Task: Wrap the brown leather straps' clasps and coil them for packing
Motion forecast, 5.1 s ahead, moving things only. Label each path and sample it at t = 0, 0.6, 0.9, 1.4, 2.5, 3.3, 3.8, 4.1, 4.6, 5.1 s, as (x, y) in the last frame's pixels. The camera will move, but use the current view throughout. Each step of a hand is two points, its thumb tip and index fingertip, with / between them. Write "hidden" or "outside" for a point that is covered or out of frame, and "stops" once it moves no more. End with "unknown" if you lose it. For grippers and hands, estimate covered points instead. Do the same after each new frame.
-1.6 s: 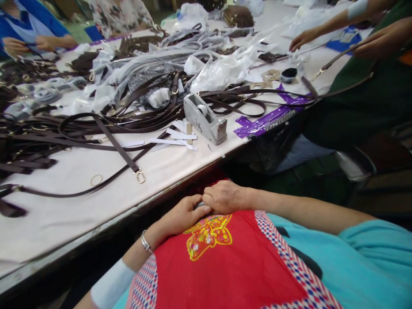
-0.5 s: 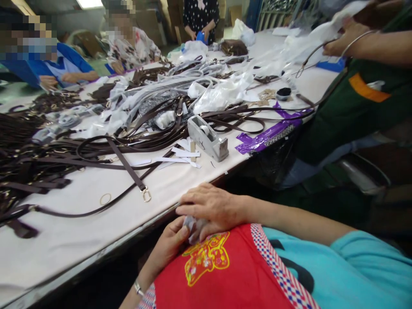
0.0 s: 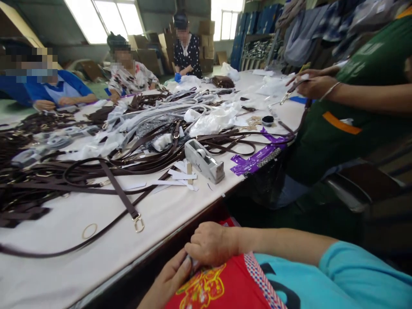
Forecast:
coiled brown strap in translucent wrap: (192, 262) (167, 247) (145, 248) (145, 234) (169, 224) (176, 236) (168, 236) (178, 236) (192, 268) (196, 271)
white and tan paper strip: hidden hidden (181, 178) (172, 194) (176, 215) (166, 232) (171, 239) (175, 241) (195, 261) (200, 268)
left hand: (193, 261)/(202, 251) (159, 265)/(167, 251) (135, 264)/(143, 247) (134, 249)/(142, 231) (163, 237)/(168, 224) (177, 250)/(175, 234) (169, 245)/(173, 241) (180, 248)/(183, 249) (197, 275)/(199, 276) (204, 274)/(206, 278)
right hand: (190, 263)/(194, 260) (184, 182)/(185, 184) (186, 178)/(190, 183) (177, 195)/(181, 200) (176, 219)/(179, 226) (177, 236)/(180, 238) (186, 254)/(175, 238) (189, 247)/(182, 251) (193, 258)/(197, 258) (201, 262)/(200, 267)

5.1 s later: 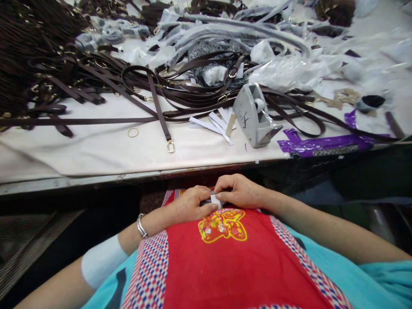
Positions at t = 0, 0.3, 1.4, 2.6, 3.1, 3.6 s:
coiled brown strap in translucent wrap: (212, 201) (213, 202) (215, 191) (215, 175) (209, 153) (206, 153)
white and tan paper strip: (216, 201) (217, 203) (213, 189) (213, 178) (209, 161) (207, 161)
left hand: (219, 207)/(218, 210) (219, 207)/(217, 209) (214, 193)/(213, 197) (216, 185)/(213, 188) (210, 166)/(211, 167) (207, 169)/(209, 168)
right hand: (218, 198)/(215, 200) (220, 199)/(216, 203) (217, 196)/(220, 197) (278, 131)/(276, 136) (237, 166)/(235, 172) (208, 162)/(217, 175)

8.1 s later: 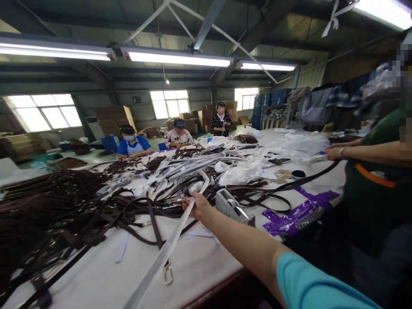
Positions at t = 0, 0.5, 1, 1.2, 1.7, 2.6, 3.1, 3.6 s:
brown strap in translucent sleeve with gold clasp: (179, 227) (233, 279) (221, 279) outside (237, 287) outside outside (250, 280)
right hand: (191, 191)/(186, 195) (207, 227)/(202, 221) (242, 303)/(240, 298) (219, 262)/(224, 250) (237, 255)/(230, 242) outside outside (258, 272)/(269, 293)

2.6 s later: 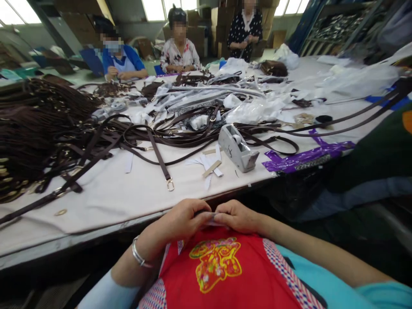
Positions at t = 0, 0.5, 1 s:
brown strap in translucent sleeve with gold clasp: (213, 220) (221, 222) (239, 197)
left hand: (209, 211)/(212, 213) (220, 170)/(226, 164) (229, 193)/(231, 197)
right hand: (214, 217)/(220, 226) (228, 225)/(238, 233) (248, 193)/(251, 206)

